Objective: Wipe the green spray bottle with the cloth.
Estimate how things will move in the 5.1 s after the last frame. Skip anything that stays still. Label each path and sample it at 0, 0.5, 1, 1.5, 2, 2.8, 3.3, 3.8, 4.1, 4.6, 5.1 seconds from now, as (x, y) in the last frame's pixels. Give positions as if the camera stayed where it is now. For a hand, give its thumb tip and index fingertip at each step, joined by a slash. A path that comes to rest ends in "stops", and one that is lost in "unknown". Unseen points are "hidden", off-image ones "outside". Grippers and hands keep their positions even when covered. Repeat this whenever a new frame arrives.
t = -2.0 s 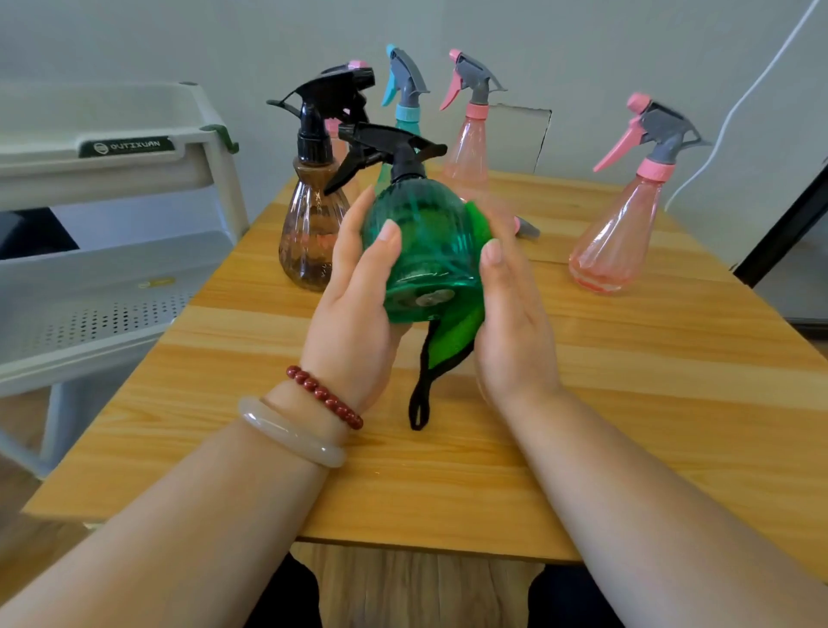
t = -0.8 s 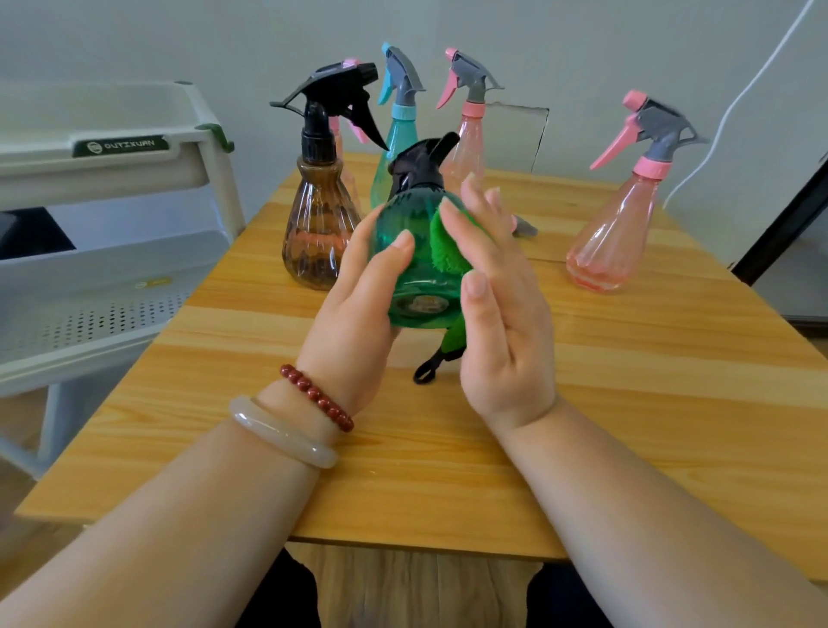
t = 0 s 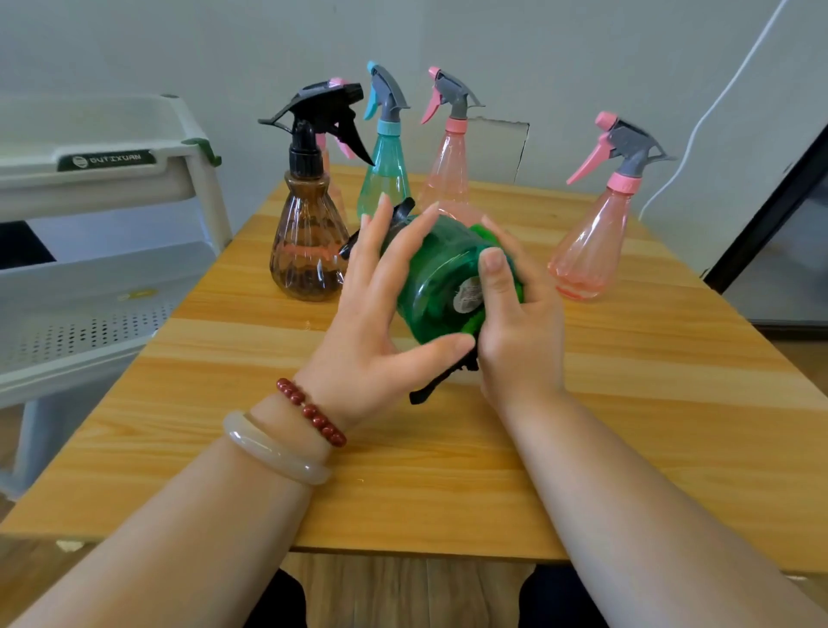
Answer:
dark green spray bottle: (435, 269) (405, 300) (385, 327) (399, 335) (400, 340) (399, 343) (396, 327) (393, 316) (393, 313) (395, 320) (395, 330)
green cloth with black trim: (481, 308) (476, 330) (472, 319) (451, 347) (457, 364) (440, 369) (411, 396) (433, 367) (432, 354) (448, 347) (444, 339)
left hand: (471, 331)/(441, 206) (470, 371)/(447, 226) (436, 317)/(413, 260) (403, 293)/(413, 267) (398, 288)/(414, 266) (399, 286)/(415, 264) (390, 275)/(409, 266) (385, 260)/(389, 293) (384, 257)/(387, 295) (384, 268)/(387, 296) (387, 275)/(413, 269)
right hand: (480, 245)/(474, 222) (480, 224)/(434, 256) (454, 266)/(451, 253) (435, 284)/(429, 273) (427, 294)/(423, 292) (428, 295)/(435, 258) (422, 293)/(437, 249) (423, 287)/(450, 236) (419, 297)/(430, 249) (435, 288)/(433, 265) (428, 279)/(425, 264)

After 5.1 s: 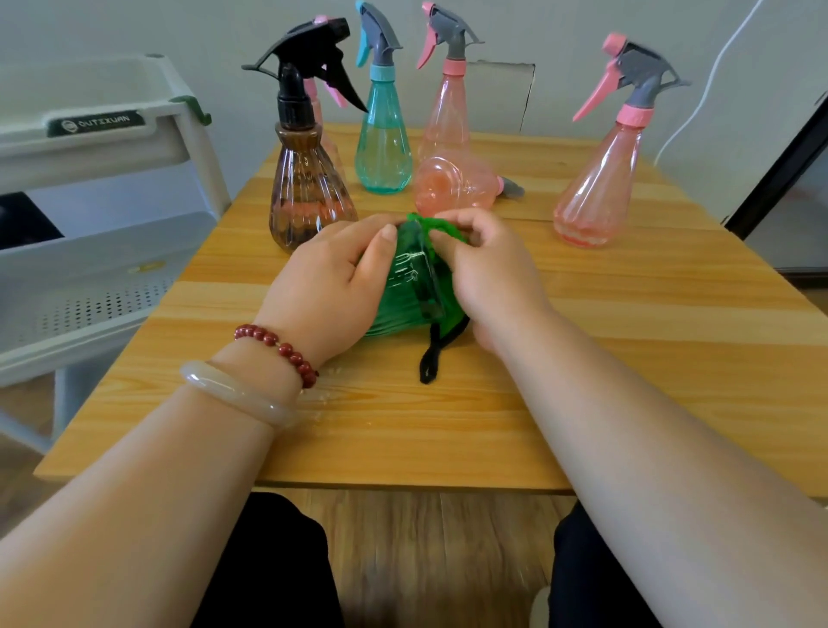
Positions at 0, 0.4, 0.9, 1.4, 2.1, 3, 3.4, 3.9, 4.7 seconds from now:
green cloth with black trim: (445, 287) (459, 296) (454, 276) (455, 300) (467, 331) (456, 335) (454, 338) (443, 280) (445, 280)
left hand: (384, 222)/(410, 216) (392, 231)/(411, 216) (387, 228)/(404, 213) (385, 225)/(403, 212) (386, 224)/(391, 248) (384, 222)/(393, 240) (385, 224)/(404, 217) (382, 228)/(398, 220) (383, 228)/(398, 212)
right hand: (427, 227)/(423, 211) (435, 247)/(425, 233) (437, 218)/(427, 202) (439, 251)/(433, 242) (447, 264)/(450, 264) (451, 273)/(449, 266) (448, 271)/(445, 268) (431, 217)/(416, 204) (429, 228)/(418, 211)

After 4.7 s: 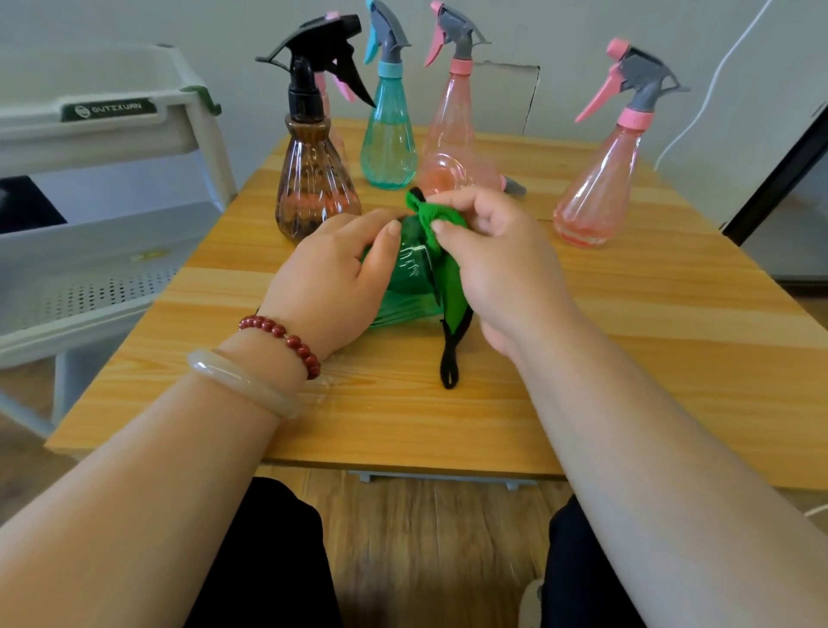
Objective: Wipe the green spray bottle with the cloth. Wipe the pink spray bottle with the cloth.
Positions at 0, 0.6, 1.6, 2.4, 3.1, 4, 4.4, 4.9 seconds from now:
dark green spray bottle: (399, 274) (400, 274) (399, 273) (383, 297) (378, 247) (389, 251) (353, 245) (327, 223)
green cloth with black trim: (448, 269) (462, 310) (470, 326) (503, 360) (503, 360) (481, 299) (475, 297) (474, 295)
left hand: (388, 219)/(403, 205) (390, 219)/(410, 210) (389, 219)/(405, 203) (277, 208)/(285, 190) (297, 169)/(319, 152) (408, 267)/(368, 193) (381, 260)/(312, 183) (358, 251)/(287, 172)
right hand: (433, 220)/(423, 203) (450, 270)/(430, 248) (452, 303)/(444, 270) (382, 352)/(378, 223) (349, 292)/(401, 216) (456, 284)/(468, 251) (455, 286)/(463, 259) (451, 293)/(456, 265)

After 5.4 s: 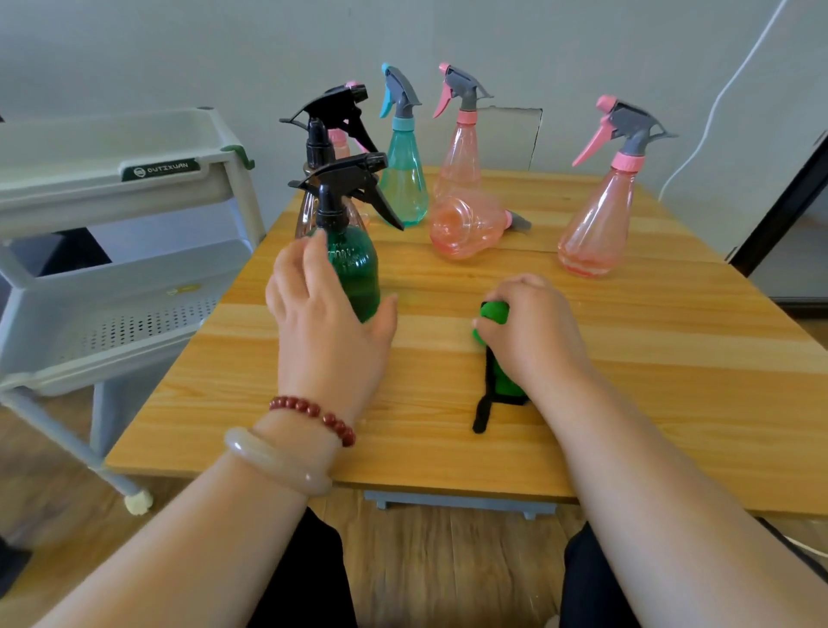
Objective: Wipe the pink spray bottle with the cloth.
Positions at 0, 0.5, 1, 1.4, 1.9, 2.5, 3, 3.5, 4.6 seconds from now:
green cloth with black trim: (499, 356) (537, 331) (541, 323) (541, 324) (562, 320) (567, 308) (570, 289) (563, 282) (542, 157)
round pink spray bottle: (468, 223) (468, 223) (475, 218) (463, 250) (467, 294) (471, 255) (461, 268) (475, 271) (486, 282)
left hand: (392, 294)/(320, 228) (497, 261)/(483, 211) (482, 237)/(463, 183) (489, 234)/(464, 192) (521, 271)/(494, 253) (514, 265)/(468, 197) (517, 295)/(433, 209) (510, 282)/(450, 207) (488, 194)/(498, 186)
right hand: (479, 313)/(484, 299) (519, 298)/(521, 267) (529, 285)/(522, 263) (525, 287)/(521, 264) (559, 282)/(556, 267) (560, 266)/(561, 248) (541, 251)/(557, 248) (550, 255)/(564, 236) (533, 167)/(523, 135)

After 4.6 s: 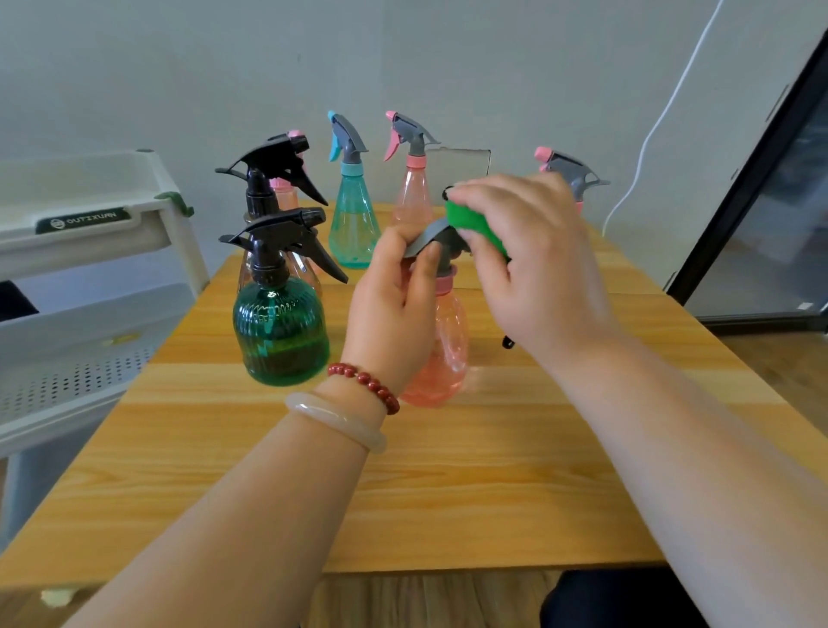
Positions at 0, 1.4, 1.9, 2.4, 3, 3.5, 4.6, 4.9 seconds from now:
green cloth with black trim: (475, 224) (487, 215) (441, 248) (485, 220) (481, 256) (486, 273) (501, 290) (509, 297)
round pink spray bottle: (440, 329) (443, 333) (443, 334) (443, 333) (424, 339) stops
left hand: (432, 248)/(440, 241) (456, 272)/(453, 253) (452, 272)/(454, 268) (449, 270)/(452, 255) (439, 219)/(458, 196) (423, 225)/(442, 205) stops
right hand: (475, 222)/(462, 190) (482, 218)/(452, 197) (462, 247)/(423, 232) (488, 221)/(466, 188) (485, 249)/(478, 219) (492, 265)/(485, 238) (492, 280)/(486, 265) (501, 289)/(495, 277)

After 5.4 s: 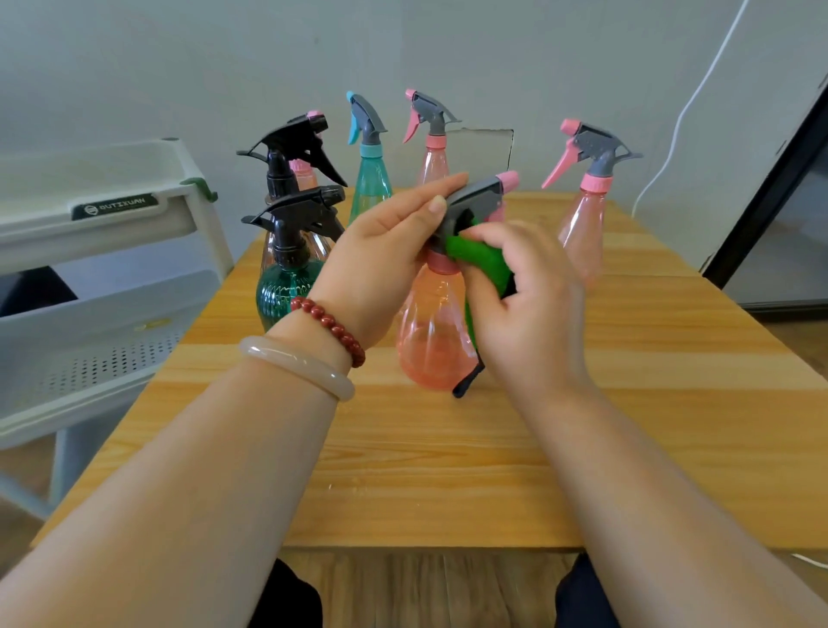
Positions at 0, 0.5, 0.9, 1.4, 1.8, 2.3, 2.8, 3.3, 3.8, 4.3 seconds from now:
green cloth with black trim: (483, 263) (503, 227) (479, 262) (493, 257) (516, 276) (493, 274) (507, 237) (517, 241) (482, 266) (478, 257)
round pink spray bottle: (436, 316) (447, 318) (440, 318) (446, 319) (432, 311) (450, 309) (458, 310) (464, 313) (453, 312) (448, 315)
left hand: (434, 206)/(462, 184) (441, 214)/(473, 191) (437, 211)/(468, 190) (440, 209)/(474, 191) (420, 201)/(446, 178) (437, 198)/(461, 179) (437, 194)/(464, 184) (439, 196)/(465, 185) (430, 194)/(460, 187) (431, 248)/(444, 204)
right hand: (477, 262)/(466, 234) (490, 227)/(484, 200) (470, 264)/(459, 238) (488, 253)/(475, 231) (515, 226)/(525, 215) (486, 233)/(495, 215) (498, 228)/(501, 204) (505, 231)/(504, 210) (478, 263)/(470, 236) (463, 243)/(464, 221)

